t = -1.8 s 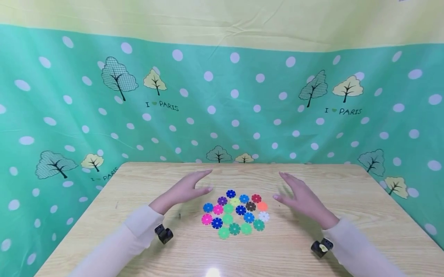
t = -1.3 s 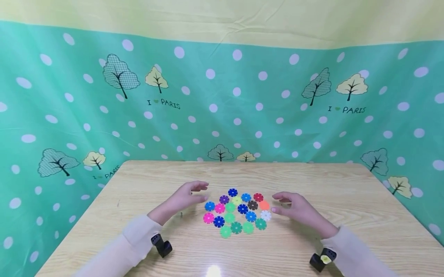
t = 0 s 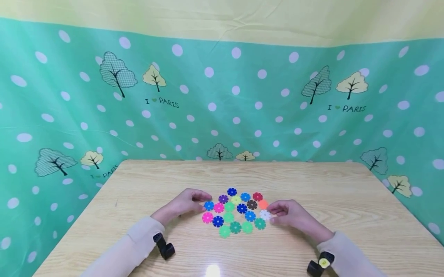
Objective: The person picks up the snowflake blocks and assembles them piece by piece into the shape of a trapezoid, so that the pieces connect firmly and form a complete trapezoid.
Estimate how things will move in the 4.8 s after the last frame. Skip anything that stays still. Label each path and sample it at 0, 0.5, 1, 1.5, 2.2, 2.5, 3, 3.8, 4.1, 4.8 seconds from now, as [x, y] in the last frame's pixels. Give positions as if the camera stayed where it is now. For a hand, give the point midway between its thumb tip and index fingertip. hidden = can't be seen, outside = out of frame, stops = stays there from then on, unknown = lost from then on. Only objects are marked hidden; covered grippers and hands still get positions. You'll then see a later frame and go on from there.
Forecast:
light blue snowflake block: [209, 205] [209, 205] [209, 205] [207, 207] [208, 203] [209, 196] [225, 187] [237, 188] [237, 188] [237, 191]
white snowflake block: [265, 215] [265, 214] [265, 213] [267, 215] [268, 210] [266, 203] [258, 191] [250, 188] [249, 187] [246, 189]
left hand: [204, 206] [204, 206] [204, 207] [204, 208] [205, 206] [207, 199] [223, 191] [235, 189] [236, 189] [238, 194]
right hand: [266, 217] [265, 215] [262, 215] [261, 218] [263, 211] [263, 202] [255, 192] [248, 187] [247, 188] [243, 193]

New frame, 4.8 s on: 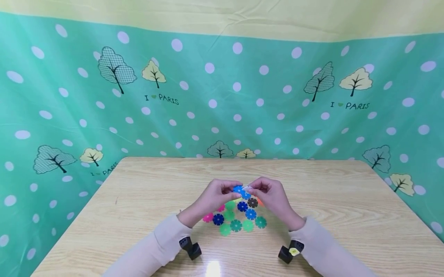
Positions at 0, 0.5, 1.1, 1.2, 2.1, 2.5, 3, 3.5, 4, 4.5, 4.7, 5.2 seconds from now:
pink snowflake block: [208, 218] [208, 218] [208, 218] [208, 218] [208, 218] [207, 217] [205, 219] [203, 214] [214, 195] [226, 183] [228, 183] [231, 183]
left hand: [239, 192] [240, 195] [239, 194] [236, 193] [202, 217] [202, 218] [202, 222] [200, 218] [211, 200] [222, 185] [225, 184] [228, 184]

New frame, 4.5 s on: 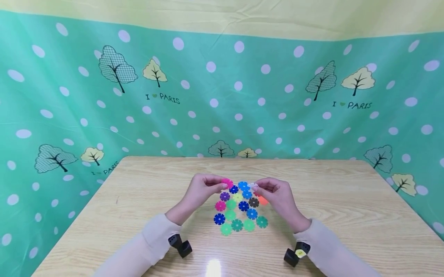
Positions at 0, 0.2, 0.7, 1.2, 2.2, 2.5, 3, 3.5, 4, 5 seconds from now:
light blue snowflake block: [243, 186] [242, 186] [242, 185] [243, 185] [246, 187] [248, 188] [250, 192] [255, 194] stops
pink snowflake block: [228, 183] [229, 183] [233, 183] [233, 182] [238, 183] [241, 184] [242, 186] [248, 188] stops
left hand: [224, 185] [226, 184] [229, 184] [229, 184] [234, 185] [236, 186] [238, 187] [224, 199] [214, 216] [215, 221]
right hand: [252, 189] [251, 188] [250, 188] [251, 188] [251, 185] [249, 184] [243, 186] [248, 187] stops

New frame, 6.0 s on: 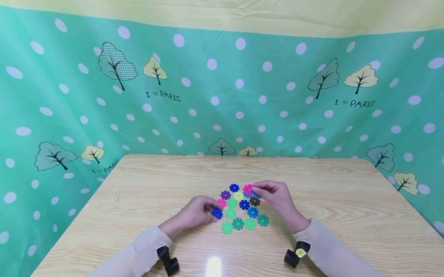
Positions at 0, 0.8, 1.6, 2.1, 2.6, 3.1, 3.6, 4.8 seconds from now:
dark blue snowflake block: [217, 213] [220, 195] [233, 184] [236, 185] [237, 188] [238, 190] [239, 190] [241, 190]
left hand: [216, 217] [218, 198] [232, 185] [235, 188] [237, 190] [237, 193] [232, 194] [217, 205]

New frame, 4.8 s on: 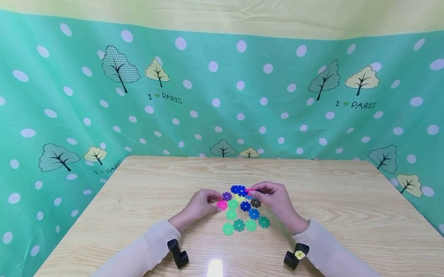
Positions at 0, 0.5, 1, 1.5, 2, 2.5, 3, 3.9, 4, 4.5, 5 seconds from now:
white snowflake block: hidden hidden hidden hidden hidden hidden hidden [266, 205] [266, 205] [271, 213] [273, 216]
pink snowflake block: [250, 192] [251, 191] [250, 190] [250, 190] [252, 191] [252, 189] [252, 189] [254, 197] [254, 197] [257, 199] [259, 201]
dark blue snowflake block: [242, 191] [242, 190] [242, 189] [241, 189] [243, 189] [244, 188] [244, 188] [247, 192] [247, 192] [251, 193] [254, 193]
pink snowflake block: [222, 205] [219, 205] [221, 197] [230, 184] [234, 186] [236, 186] [237, 184] [241, 186] [241, 186] [245, 185] [247, 186]
left hand: [218, 206] [215, 208] [217, 199] [225, 186] [229, 187] [232, 187] [232, 185] [234, 185] [234, 185] [227, 186] [221, 192]

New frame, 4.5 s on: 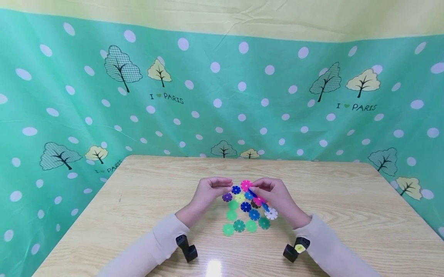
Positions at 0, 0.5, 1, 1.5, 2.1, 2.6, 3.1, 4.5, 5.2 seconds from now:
light blue snowflake block: [265, 207] [268, 209] [267, 210] [266, 211] [265, 213] [265, 213] [266, 213] [269, 220] [278, 222]
white snowflake block: [271, 214] [273, 216] [273, 217] [272, 219] [269, 220] [270, 221] [271, 221] [274, 230] [281, 233]
pink snowflake block: [258, 200] [260, 202] [260, 203] [259, 202] [258, 204] [258, 204] [259, 205] [262, 212] [271, 215]
dark blue snowflake block: [252, 193] [254, 194] [254, 194] [252, 195] [252, 196] [252, 196] [254, 196] [258, 204] [266, 207]
pink snowflake block: [246, 185] [248, 186] [247, 187] [246, 189] [246, 189] [246, 190] [247, 190] [251, 201] [259, 201]
purple snowflake block: [227, 197] [227, 197] [228, 196] [225, 197] [230, 188] [235, 187] [239, 188] [242, 193] [250, 195]
left hand: [227, 186] [222, 193] [222, 197] [222, 198] [225, 191] [230, 189] [233, 190] [235, 195] [225, 227]
right hand: [246, 190] [249, 190] [247, 190] [246, 191] [245, 191] [245, 192] [247, 192] [243, 195] [252, 197]

